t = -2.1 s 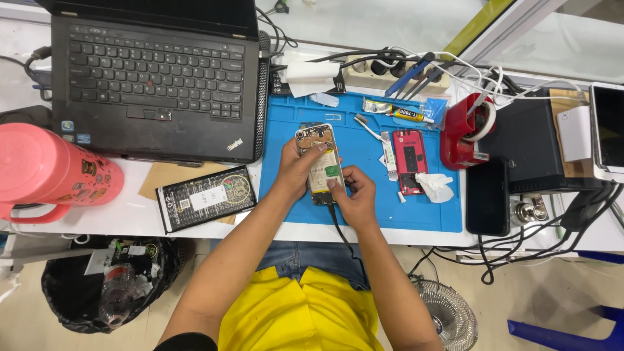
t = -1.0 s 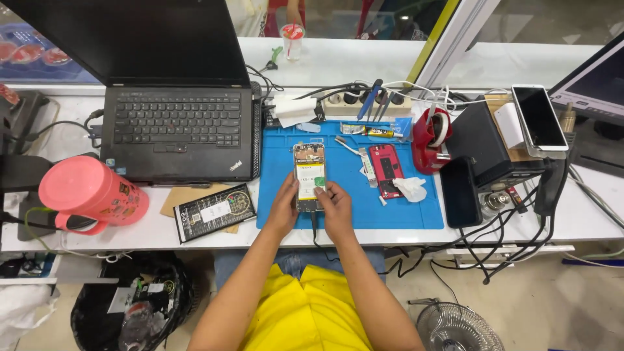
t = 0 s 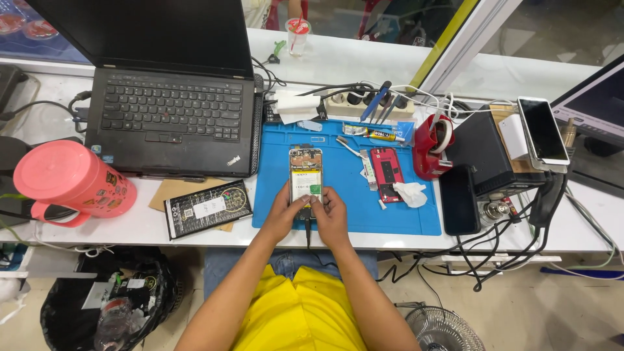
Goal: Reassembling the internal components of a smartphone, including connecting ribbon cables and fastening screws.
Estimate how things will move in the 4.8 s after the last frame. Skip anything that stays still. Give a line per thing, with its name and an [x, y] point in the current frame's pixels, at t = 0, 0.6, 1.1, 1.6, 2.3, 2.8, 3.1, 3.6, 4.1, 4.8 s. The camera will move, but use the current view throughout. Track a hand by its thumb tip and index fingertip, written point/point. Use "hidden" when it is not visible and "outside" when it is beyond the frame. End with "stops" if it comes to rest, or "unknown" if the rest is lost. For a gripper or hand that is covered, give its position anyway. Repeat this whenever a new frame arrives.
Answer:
left hand: [310, 197]/[308, 176] [311, 195]/[309, 174] [311, 195]/[309, 175] [312, 195]/[311, 175] [293, 182]/[283, 165] [281, 169]/[282, 160] [290, 175]/[293, 163] [304, 182]/[304, 181] [282, 149]/[285, 139] [283, 139]/[288, 121]
right hand: [311, 193]/[308, 196] [312, 192]/[308, 195] [312, 192]/[308, 195] [312, 192]/[309, 195] [312, 192]/[314, 197] [319, 191]/[317, 192] [321, 192]/[331, 194] [319, 147]/[319, 145] [305, 145]/[300, 143] [317, 143]/[311, 138]

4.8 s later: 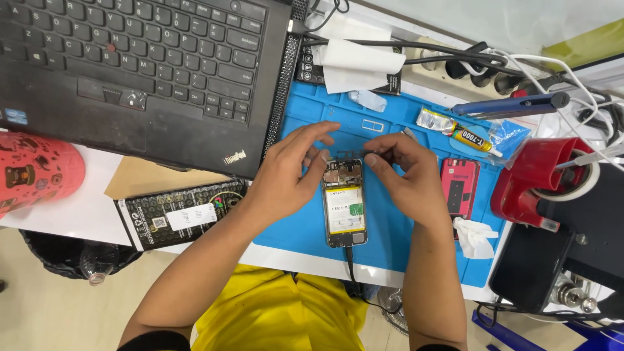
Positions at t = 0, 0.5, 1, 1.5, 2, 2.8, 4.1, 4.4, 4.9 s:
left hand: [321, 150]/[337, 123] [314, 150]/[340, 139] [325, 157]/[340, 148] [328, 171]/[333, 162] [329, 170]/[332, 167] [327, 169]/[324, 179] [317, 166]/[332, 161] [314, 172]/[324, 170] [324, 174]/[328, 173]
right hand: [371, 155]/[366, 145] [355, 166]/[351, 156] [351, 165]/[348, 156] [352, 166]/[348, 159] [356, 165]/[348, 164] [369, 180]/[349, 170] [371, 179]/[349, 170] [370, 179]/[347, 171] [366, 179]/[347, 170]

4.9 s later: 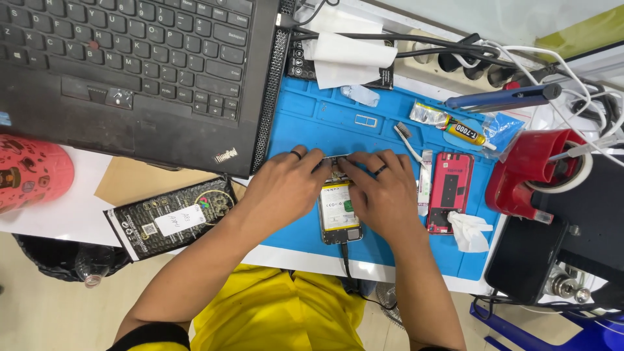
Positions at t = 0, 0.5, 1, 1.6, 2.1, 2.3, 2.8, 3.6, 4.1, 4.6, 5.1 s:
left hand: [317, 171]/[321, 171] [315, 170]/[317, 175] [320, 172]/[318, 178] [315, 175]/[313, 179] [302, 180]/[313, 169] [308, 190]/[317, 183] [309, 187]/[320, 178] [309, 183]/[319, 173] [309, 184]/[318, 178] [308, 187]/[316, 182] [302, 183]/[312, 175]
right hand: [359, 176]/[341, 167] [365, 173]/[347, 169] [365, 165]/[350, 173] [382, 167]/[357, 167] [363, 164]/[352, 167] [362, 163]/[352, 168] [380, 165]/[355, 162] [506, 199]/[500, 191] [355, 179]/[336, 168] [346, 177]/[328, 168] [348, 180]/[333, 171]

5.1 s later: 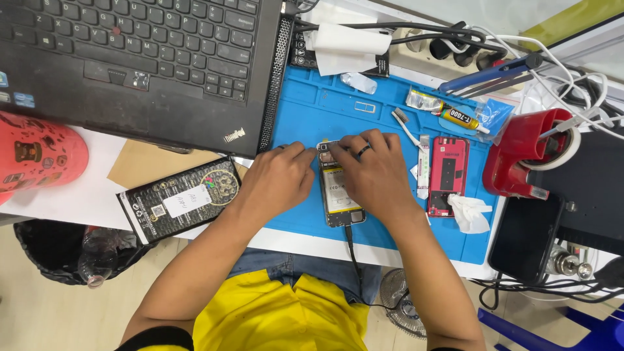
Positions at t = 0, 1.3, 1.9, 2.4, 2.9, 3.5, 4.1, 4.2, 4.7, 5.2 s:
left hand: [304, 164]/[313, 157] [326, 170]/[338, 152] [326, 168]/[338, 154] [324, 166]/[335, 151] [324, 168]/[341, 149] [325, 166]/[338, 150] [325, 168]/[341, 149] [325, 168]/[343, 149] [326, 167]/[343, 150] [327, 164]/[345, 145]
right hand: [348, 162]/[334, 154] [366, 159]/[346, 150] [364, 148]/[350, 139] [350, 146]/[345, 137] [361, 139]/[347, 132] [371, 152]/[352, 150] [390, 149]/[365, 139] [383, 152]/[358, 141] [415, 150]/[399, 137] [529, 187]/[524, 174]

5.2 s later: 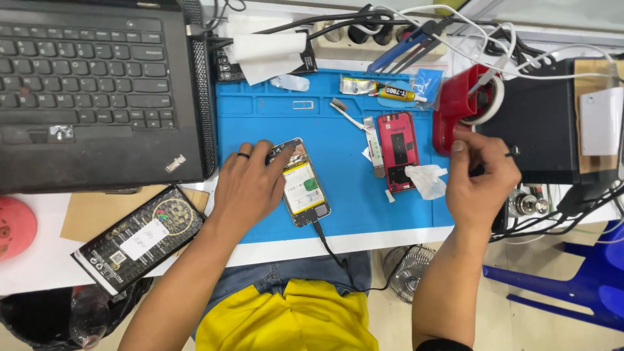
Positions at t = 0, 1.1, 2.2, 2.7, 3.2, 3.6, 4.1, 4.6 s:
silver precision screwdriver with red cap: hidden hidden [302, 85] [301, 84] [321, 96] [307, 113] [304, 115] [304, 122]
left hand: [278, 168]/[289, 145] [277, 168]/[287, 144] [276, 171]/[286, 151] [277, 172]/[288, 148] [275, 163]/[284, 150] [271, 153]/[272, 136] [268, 151]/[271, 142] [267, 151]/[269, 148]
right hand: [463, 143]/[457, 132] [378, 65]/[387, 49] [301, 94]/[320, 47] [303, 93]/[323, 51] [318, 103]/[352, 57] [305, 118]/[334, 75] [300, 122]/[332, 78] [296, 132]/[336, 90]

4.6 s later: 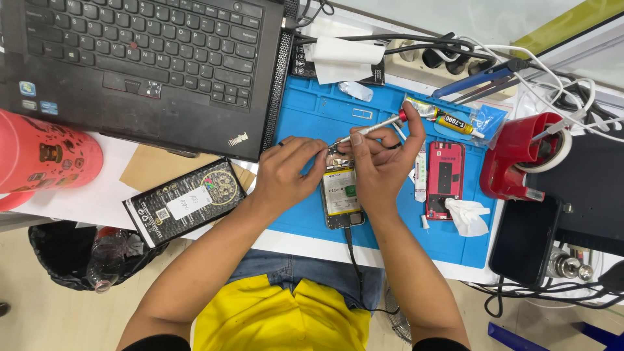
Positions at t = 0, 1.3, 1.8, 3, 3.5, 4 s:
left hand: [327, 149]/[330, 147] [322, 146]/[328, 144] [324, 146]/[329, 144] [335, 165]/[341, 151] [336, 166]/[341, 149] [339, 169]/[341, 148]
right hand: [358, 137]/[408, 107] [365, 145]/[427, 125] [364, 145]/[427, 124] [371, 136]/[397, 102] stops

